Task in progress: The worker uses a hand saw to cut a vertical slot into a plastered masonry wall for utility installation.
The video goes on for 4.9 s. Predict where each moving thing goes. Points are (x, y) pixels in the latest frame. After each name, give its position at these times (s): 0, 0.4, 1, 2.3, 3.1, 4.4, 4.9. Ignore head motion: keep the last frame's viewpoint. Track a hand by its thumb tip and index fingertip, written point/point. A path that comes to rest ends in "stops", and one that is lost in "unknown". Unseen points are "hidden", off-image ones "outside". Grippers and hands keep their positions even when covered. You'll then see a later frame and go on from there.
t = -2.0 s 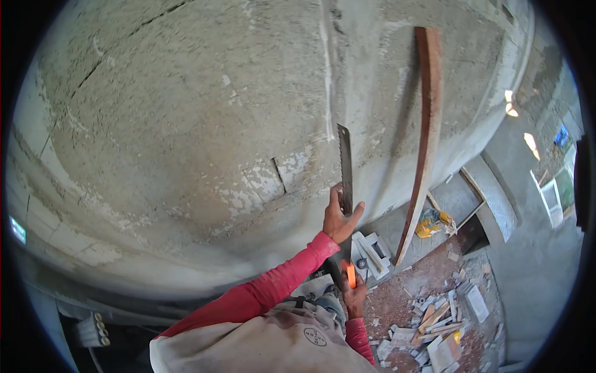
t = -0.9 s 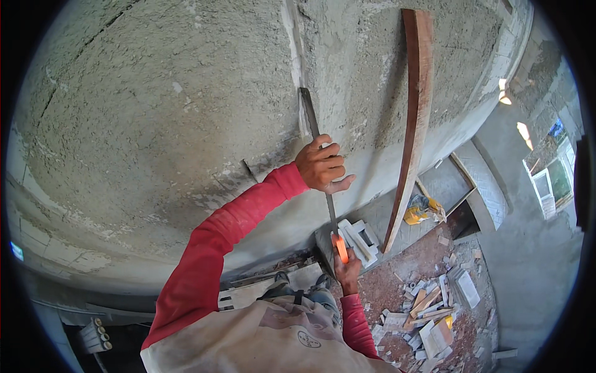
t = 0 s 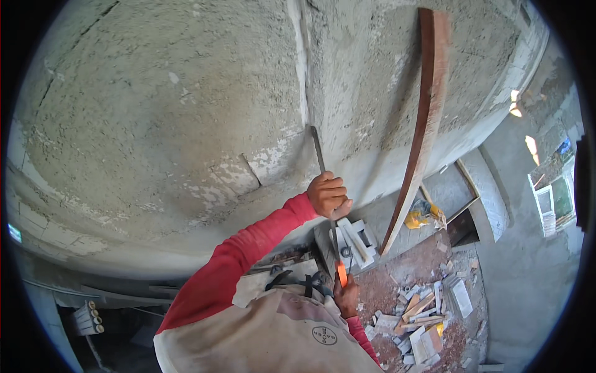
hand saw with orange handle: (332, 224) (335, 207) (330, 170) (331, 231) (337, 207) (331, 231) (324, 180)
left hand: (348, 199)/(336, 204) (354, 176)/(340, 179) (353, 194)/(338, 199) (344, 197)/(331, 202) (358, 176)/(341, 180) (347, 199)/(335, 203) (350, 199)/(337, 203)
right hand: (336, 276)/(343, 279) (337, 257)/(346, 262) (337, 266)/(345, 271) (335, 279)/(342, 283) (337, 256)/(343, 260) (333, 274)/(340, 278) (333, 273)/(340, 278)

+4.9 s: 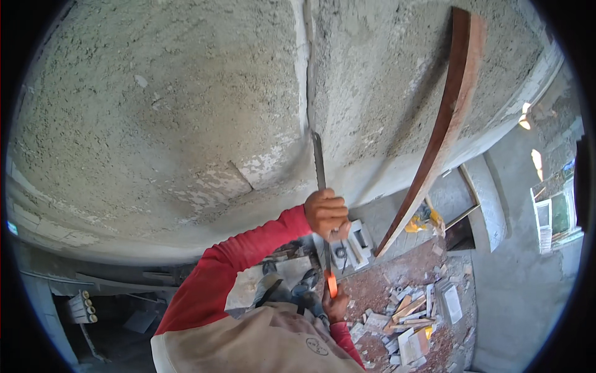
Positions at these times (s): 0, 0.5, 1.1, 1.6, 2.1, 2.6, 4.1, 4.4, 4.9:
hand saw with orange handle: (322, 186) (325, 178) (332, 232) (330, 220) (327, 229) (333, 228) (340, 226) (332, 226) (332, 199)
left hand: (349, 214)/(335, 217) (351, 206)/(335, 210) (353, 204)/(334, 198) (350, 190)/(334, 190) (347, 194)/(331, 199) (352, 198)/(336, 200) (354, 183)/(336, 187) (346, 187)/(332, 191) (365, 241)/(350, 238)
right hand: (326, 281)/(333, 286) (325, 277)/(333, 281) (328, 271)/(337, 276) (328, 265)/(335, 273) (328, 272)/(336, 276) (333, 274)/(340, 278) (351, 321)/(356, 327) (342, 316)/(355, 300) (337, 307)/(347, 295)

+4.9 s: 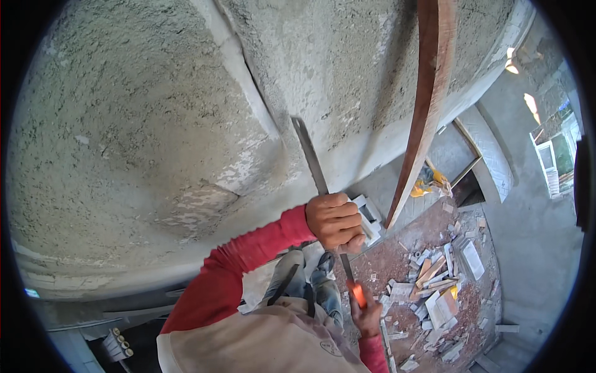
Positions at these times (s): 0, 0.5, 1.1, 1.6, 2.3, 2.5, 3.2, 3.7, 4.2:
hand saw with orange handle: (322, 189) (322, 214) (323, 213) (308, 170) (314, 216) (314, 192) (318, 207) (324, 207) (326, 207)
left hand: (361, 232)/(345, 231) (330, 181)/(312, 183) (328, 182)/(313, 188) (344, 207)/(328, 210) (272, 196)/(318, 183) (300, 192)/(295, 163) (326, 176)/(311, 184) (329, 188)/(310, 179) (334, 181)/(316, 182)
right hand: (352, 296)/(360, 282) (334, 261)/(341, 245) (339, 263)/(346, 248) (353, 277)/(360, 264) (358, 305)/(358, 295) (358, 289)/(366, 273) (331, 251)/(338, 234) (349, 269)/(355, 252) (340, 254)/(347, 238)

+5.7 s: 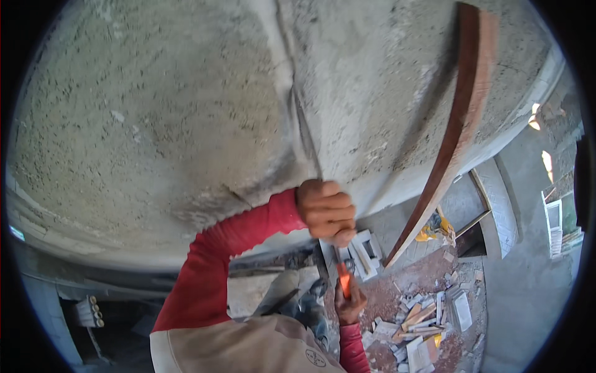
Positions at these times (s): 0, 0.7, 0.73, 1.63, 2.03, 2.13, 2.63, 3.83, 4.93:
hand saw with orange handle: (336, 250) (321, 223) (322, 224) (329, 206) (331, 206) (332, 218) (349, 282) (347, 248) (334, 231)
left hand: (347, 205)/(333, 208) (340, 194)/(325, 199) (339, 192)/(324, 198) (260, 240)/(282, 211) (257, 204)/(272, 199) (267, 207)/(279, 203) (120, 152)/(126, 102) (304, 272)/(327, 209) (365, 277)/(352, 275)
right hand: (339, 279)/(349, 268) (332, 281)/(344, 267) (333, 281)/(344, 267) (340, 290)/(363, 268) (346, 284)/(377, 256) (342, 300)/(370, 277) (355, 344)/(382, 327) (346, 322)/(364, 300) (356, 330)/(365, 313)

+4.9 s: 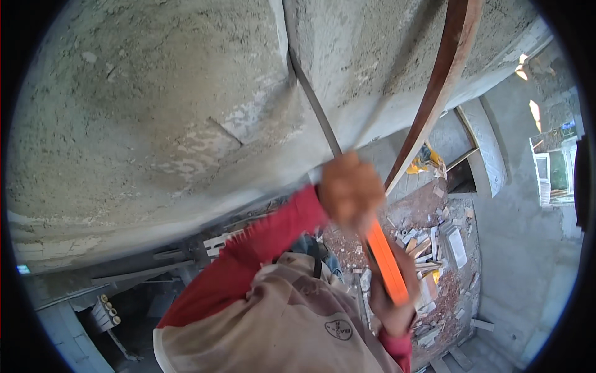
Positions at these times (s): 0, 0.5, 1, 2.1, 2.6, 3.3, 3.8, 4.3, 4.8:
hand saw with orange handle: (335, 149) (328, 139) (333, 168) (329, 148) (329, 165) (329, 156) (326, 148) (323, 163) (335, 195)
left hand: (374, 195)/(360, 195) (355, 164)/(342, 164) (364, 200)/(347, 196) (352, 174)/(340, 174) (351, 191)/(342, 187) (352, 177)/(338, 172) (347, 168)/(334, 168) (360, 211)/(350, 209) (361, 227)/(353, 223)
right hand: (374, 255)/(381, 235) (355, 225)/(362, 210) (361, 250)/(368, 235) (352, 229)/(358, 210) (349, 241)/(355, 224) (347, 230)/(355, 217) (344, 221)/(351, 209) (354, 252)/(360, 240) (355, 268)/(362, 254)

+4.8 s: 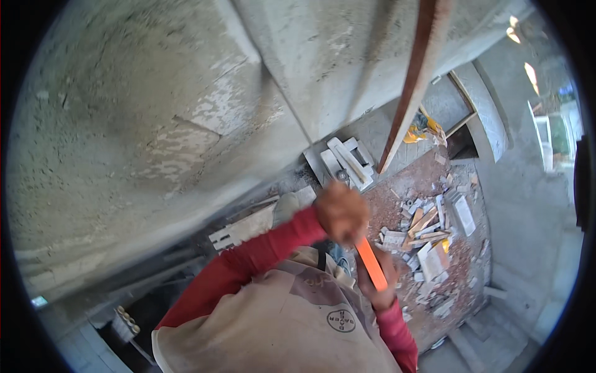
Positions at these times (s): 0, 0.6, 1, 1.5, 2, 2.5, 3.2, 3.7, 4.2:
hand saw with orange handle: (328, 177) (342, 175) (349, 179) (351, 171) (322, 153) (315, 148) (310, 142) (321, 144) (322, 155)
left hand: (358, 211)/(349, 207) (366, 207)/(358, 206) (376, 223)/(369, 223) (379, 215)/(373, 210) (357, 188)/(352, 184) (341, 156)/(329, 156) (346, 171)/(333, 164) (361, 182)/(353, 187) (360, 192)/(353, 191)
right hand: (356, 255)/(362, 240) (363, 252)/(369, 240) (368, 253)/(375, 243) (371, 247)/(376, 237) (357, 233)/(362, 217) (344, 213)/(349, 195) (346, 218)/(349, 204) (364, 236)/(365, 220) (359, 238)/(363, 223)

